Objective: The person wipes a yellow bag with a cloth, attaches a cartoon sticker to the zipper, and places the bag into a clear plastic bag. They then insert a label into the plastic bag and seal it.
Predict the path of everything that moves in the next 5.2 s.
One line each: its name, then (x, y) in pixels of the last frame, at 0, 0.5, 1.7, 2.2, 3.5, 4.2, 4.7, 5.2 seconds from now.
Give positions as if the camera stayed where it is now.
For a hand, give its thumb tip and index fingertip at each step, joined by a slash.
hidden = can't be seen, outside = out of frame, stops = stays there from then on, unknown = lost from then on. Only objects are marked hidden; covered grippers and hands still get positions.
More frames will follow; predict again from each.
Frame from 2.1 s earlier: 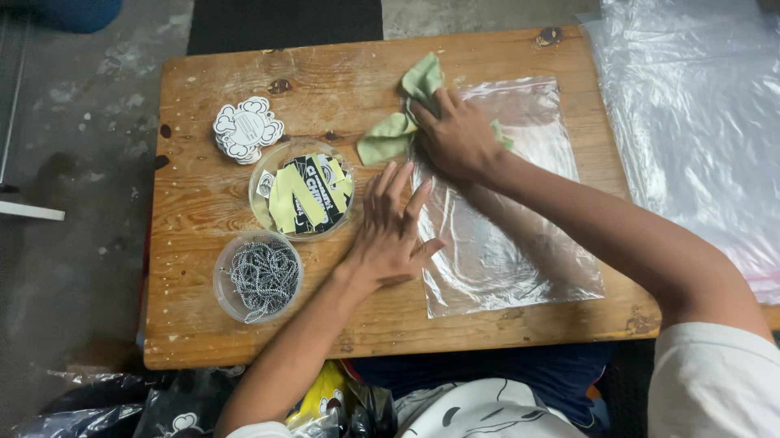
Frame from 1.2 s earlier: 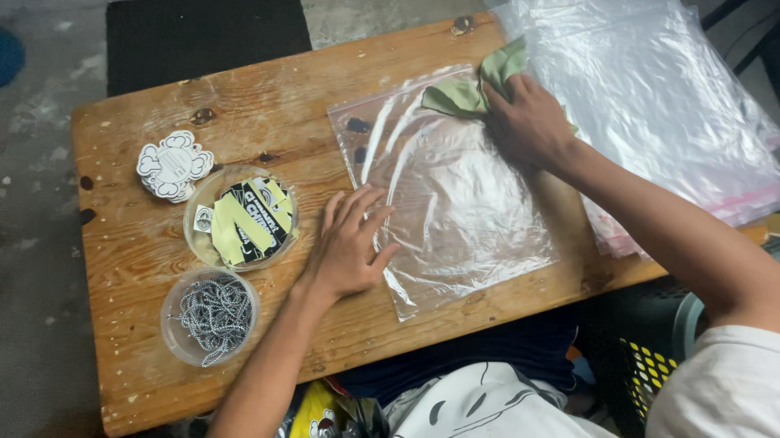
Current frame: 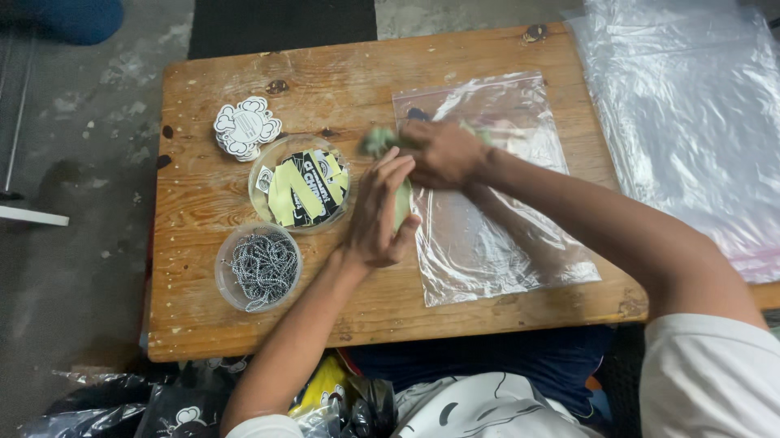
green cloth: (396, 152) (507, 214) (733, 149) stops
clear plastic zip bag: (494, 191) (476, 192) (472, 157) (474, 176) (498, 170) (494, 155) stops
left hand: (420, 221)/(417, 164) (439, 240)/(453, 222) (446, 164)/(437, 165) (488, 285)/(473, 264) (500, 295)/(473, 239) (714, 422)/(704, 402) (643, 383)/(625, 369) outside
right hand: (404, 175)/(397, 160) (512, 252)/(507, 211) (550, 189)/(549, 194) (541, 216)/(560, 185) (597, 287)/(605, 235) outside outside outside

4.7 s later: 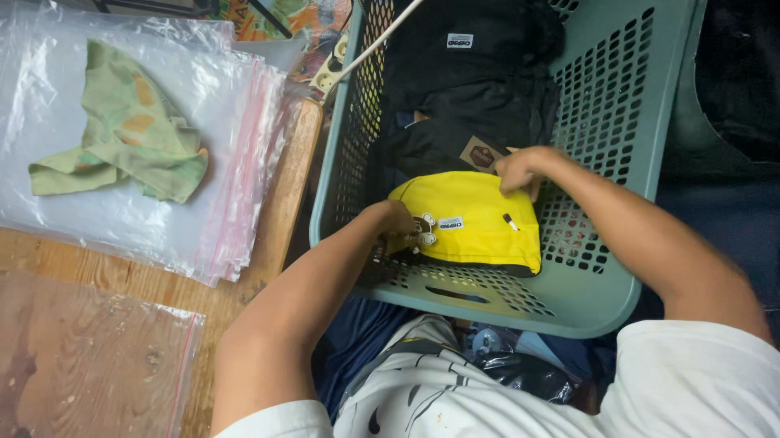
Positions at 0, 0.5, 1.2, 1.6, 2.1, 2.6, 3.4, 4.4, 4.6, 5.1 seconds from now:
clear plastic zip bag: (85, 359) (85, 359) (85, 359) (85, 359) (22, 403) (61, 355) (24, 390) (39, 370) (29, 373) (34, 386)
yellow pouch with cartoon tag: (469, 221) (446, 175) (174, 416) outside (193, 392) (238, 396) (216, 388) (158, 388) (128, 389) (89, 391)
left hand: (409, 226)/(400, 225) (309, 182)/(321, 168) outside/(94, 437) outside/(115, 419) outside (151, 433)/(147, 433) outside (167, 437)/(126, 435) outside outside
right hand: (500, 195)/(505, 180) (527, 122)/(488, 94) (168, 410)/(152, 390) outside (181, 397)/(125, 386) (229, 385)/(189, 376) (213, 385)/(170, 373) (173, 340)/(128, 319) (163, 351)/(129, 327) (197, 363)/(138, 347)

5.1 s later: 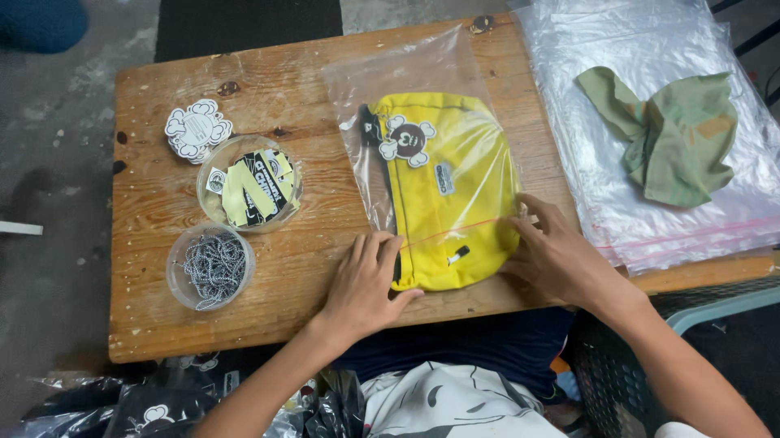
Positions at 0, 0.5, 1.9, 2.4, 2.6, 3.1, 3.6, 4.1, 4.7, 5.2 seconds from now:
clear plastic zip bag: (420, 144) (429, 142) (444, 158) stops
yellow pouch with cartoon tag: (445, 191) (439, 153) stops
black brand label: hidden hidden hidden hidden hidden (232, 171) (355, 184) (249, 162) (430, 210) (544, 287)
black brand label: hidden hidden hidden hidden hidden hidden (362, 173) (269, 201) stops
left hand: (418, 296)/(401, 238) (425, 253)/(396, 232) (269, 238)/(265, 235) (207, 223)/(219, 221) (204, 222)/(215, 220) (205, 205)/(184, 179) (313, 167)/(315, 152) (151, 216)/(139, 204) (400, 196)/(397, 173) (458, 298)/(462, 239)
right hand: (501, 267)/(503, 216) (523, 211)/(518, 195) (385, 231)/(393, 214) (267, 208)/(278, 190) (271, 198)/(281, 183) (270, 165)/(288, 171) (385, 187)/(388, 189) (270, 170)/(278, 167) (460, 232)/(462, 208) (576, 309)/(574, 296)

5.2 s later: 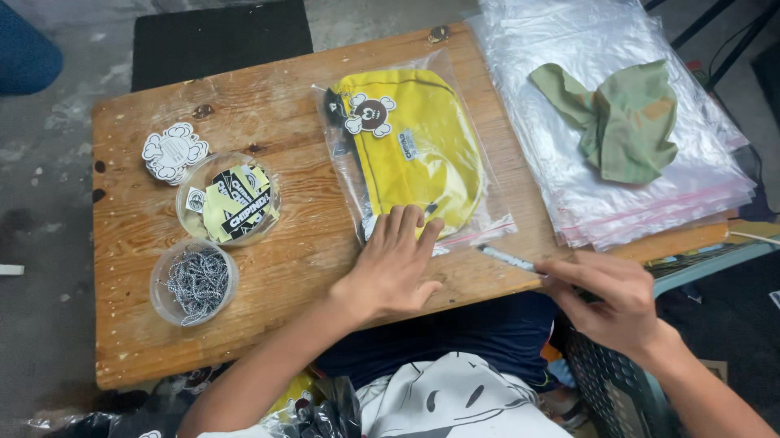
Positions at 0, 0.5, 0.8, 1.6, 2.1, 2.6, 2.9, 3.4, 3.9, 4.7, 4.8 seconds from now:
black brand label: (509, 259) (401, 189) (391, 158) (405, 162) stops
left hand: (439, 286)/(435, 228) (410, 234)/(414, 232) (410, 245)/(414, 232) (411, 257)/(430, 218) (403, 248)/(416, 225) (405, 253)/(418, 228) (410, 255)/(420, 228) (414, 255)/(423, 229) (413, 255)/(426, 231) stops
right hand: (543, 279)/(539, 267) (409, 258)/(418, 224) (420, 234)/(403, 200) (522, 220)/(529, 225) (523, 217)/(523, 223) (515, 222)/(522, 227) (524, 221)/(526, 227) (516, 228)/(517, 229) (505, 233)/(514, 235) (497, 234)/(507, 233) (496, 234)/(506, 236)

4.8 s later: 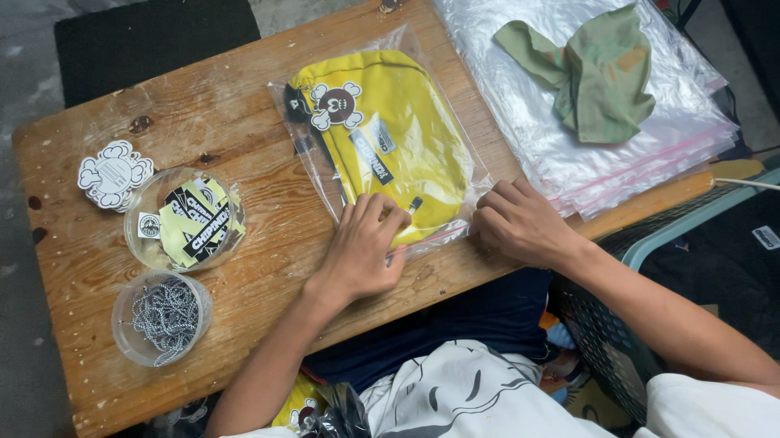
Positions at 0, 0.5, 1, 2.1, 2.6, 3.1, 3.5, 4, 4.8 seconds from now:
left hand: (397, 253)/(407, 226) (398, 255)/(407, 226) (399, 254)/(407, 224) (392, 261)/(407, 226) (389, 265)/(407, 227) (390, 264)/(408, 227) (393, 263)/(406, 226) (394, 264)/(406, 227) (376, 271)/(391, 228)
right hand: (477, 219)/(486, 220) (470, 221)/(478, 222) (463, 225)/(471, 227) (455, 228)/(459, 228) (448, 235)/(461, 237) (442, 238)/(455, 236) (443, 236)/(455, 233) (439, 238)/(449, 236) (424, 245)/(437, 241)

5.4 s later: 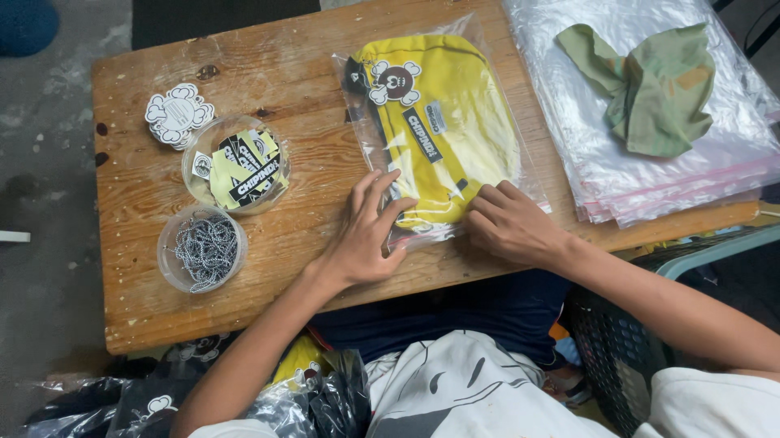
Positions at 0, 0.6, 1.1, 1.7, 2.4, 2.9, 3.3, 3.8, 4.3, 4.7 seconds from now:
left hand: (402, 243)/(415, 202) (403, 247)/(417, 207) (434, 180)/(443, 169) (424, 181)/(434, 176) stops
right hand: (466, 225)/(478, 222) (453, 232)/(465, 229) (451, 230)/(466, 227) (451, 228)/(462, 229) (445, 230)/(452, 226) (437, 231)/(449, 229) (429, 234)/(445, 232) (425, 235)/(440, 233) (415, 240)/(431, 235) (411, 241)/(424, 235)

